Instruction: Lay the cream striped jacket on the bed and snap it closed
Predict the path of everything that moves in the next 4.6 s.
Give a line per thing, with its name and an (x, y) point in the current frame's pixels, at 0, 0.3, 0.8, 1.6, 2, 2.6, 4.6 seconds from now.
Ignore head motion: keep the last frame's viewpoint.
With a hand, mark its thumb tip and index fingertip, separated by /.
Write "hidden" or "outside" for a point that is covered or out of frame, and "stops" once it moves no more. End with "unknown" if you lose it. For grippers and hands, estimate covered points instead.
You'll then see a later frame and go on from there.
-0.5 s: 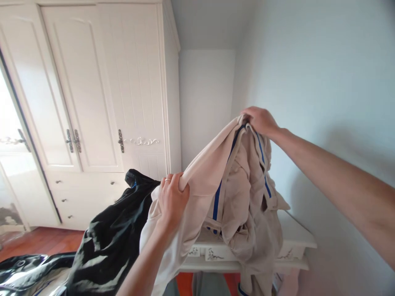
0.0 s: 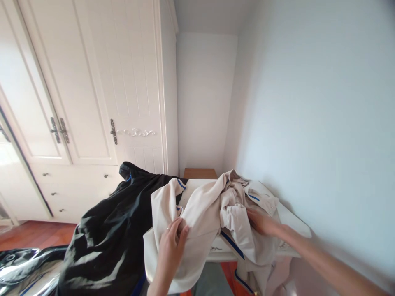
cream jacket with blue stripes: (213, 222) (218, 228) (216, 227) (219, 221) (211, 223) (218, 226) (224, 215)
left hand: (186, 227)/(185, 221) (190, 253)/(188, 239) (199, 256)/(190, 238) (172, 220)/(170, 221) (157, 207)/(155, 204) (224, 241)/(220, 222) unknown

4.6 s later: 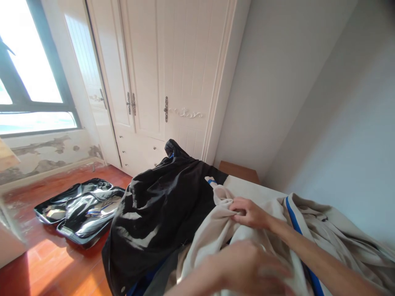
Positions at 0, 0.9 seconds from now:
cream jacket with blue stripes: (278, 243) (250, 226)
black jacket with blue lining: (160, 218) (170, 198)
right hand: (232, 216)/(231, 218) (212, 170)/(213, 172)

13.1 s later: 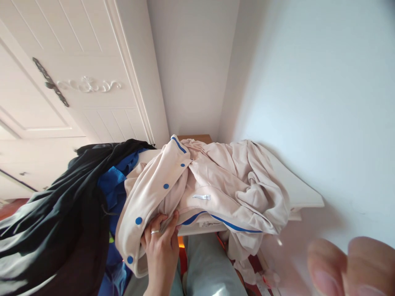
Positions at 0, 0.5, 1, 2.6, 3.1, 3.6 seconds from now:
cream jacket with blue stripes: (204, 187) (204, 193) (206, 194) hidden hidden (228, 103)
left hand: (171, 226)/(176, 214) (164, 240)/(175, 230) (173, 254)/(175, 237) unknown

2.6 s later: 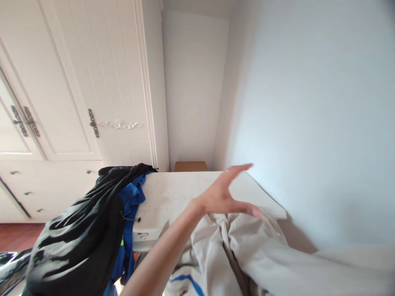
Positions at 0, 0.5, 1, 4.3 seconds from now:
cream jacket with blue stripes: hidden (313, 228) (206, 149) (200, 191)
left hand: (262, 219)/(257, 167) (260, 186)/(249, 189) (173, 59)/(151, 77) (135, 220)/(137, 212)

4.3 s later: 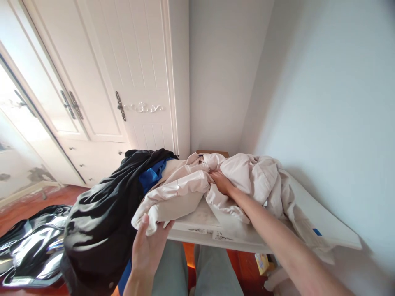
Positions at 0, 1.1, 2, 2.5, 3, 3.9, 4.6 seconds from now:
cream jacket with blue stripes: (225, 187) (223, 202) (221, 208) (222, 208) (246, 200) (236, 200) (231, 197)
left hand: (150, 211)/(154, 201) (184, 223)/(177, 214) unknown
right hand: (208, 182)/(206, 179) (244, 260)/(240, 253) (326, 282)/(321, 287) (302, 246)/(306, 249) (298, 259)/(298, 255) (262, 205)/(257, 208) (245, 208)/(243, 210)

